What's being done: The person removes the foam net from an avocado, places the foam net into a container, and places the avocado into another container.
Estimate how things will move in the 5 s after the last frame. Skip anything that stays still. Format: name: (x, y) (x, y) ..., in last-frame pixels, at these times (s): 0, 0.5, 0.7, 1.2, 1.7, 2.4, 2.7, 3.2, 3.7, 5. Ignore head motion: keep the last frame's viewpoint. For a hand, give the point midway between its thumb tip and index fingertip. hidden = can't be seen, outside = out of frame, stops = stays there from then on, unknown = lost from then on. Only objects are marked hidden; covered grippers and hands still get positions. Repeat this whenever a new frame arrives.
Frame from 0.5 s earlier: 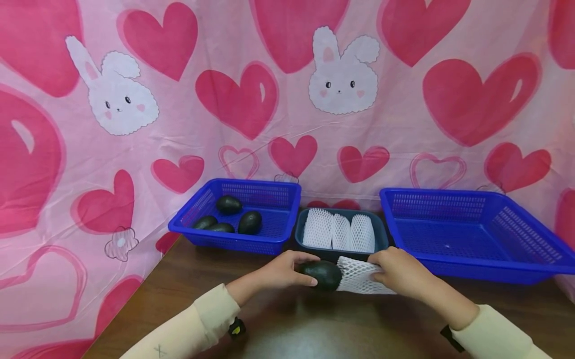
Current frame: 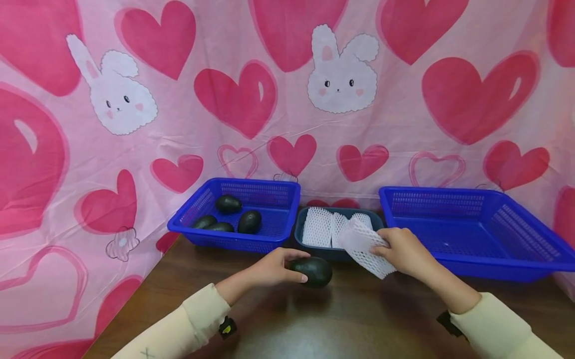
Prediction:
dark green avocado: (312, 271) (310, 271) (310, 271) (308, 271) (309, 271) (309, 270) (309, 270) (308, 267) (304, 261) (267, 210)
white foam net: (365, 247) (359, 223) (355, 218) (347, 221) (347, 225) (347, 228) (347, 228) (347, 227) (349, 227) (351, 226)
left hand: (310, 270) (308, 269) (308, 269) (307, 270) (307, 269) (307, 269) (307, 269) (305, 267) (301, 260) (264, 208)
right hand: (374, 253) (366, 227) (362, 223) (354, 228) (356, 232) (360, 228) (357, 234) (356, 235) (358, 231) (316, 218)

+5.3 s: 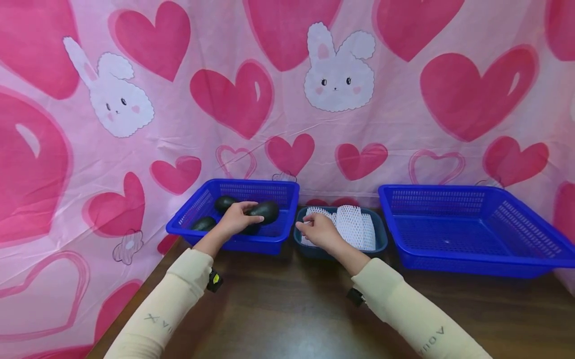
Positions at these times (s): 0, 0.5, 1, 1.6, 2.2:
dark green avocado: (263, 212) (264, 222) (266, 227) stops
left hand: (260, 211) (262, 221) (264, 227) (262, 230) (252, 233)
right hand: (299, 225) (285, 230) stops

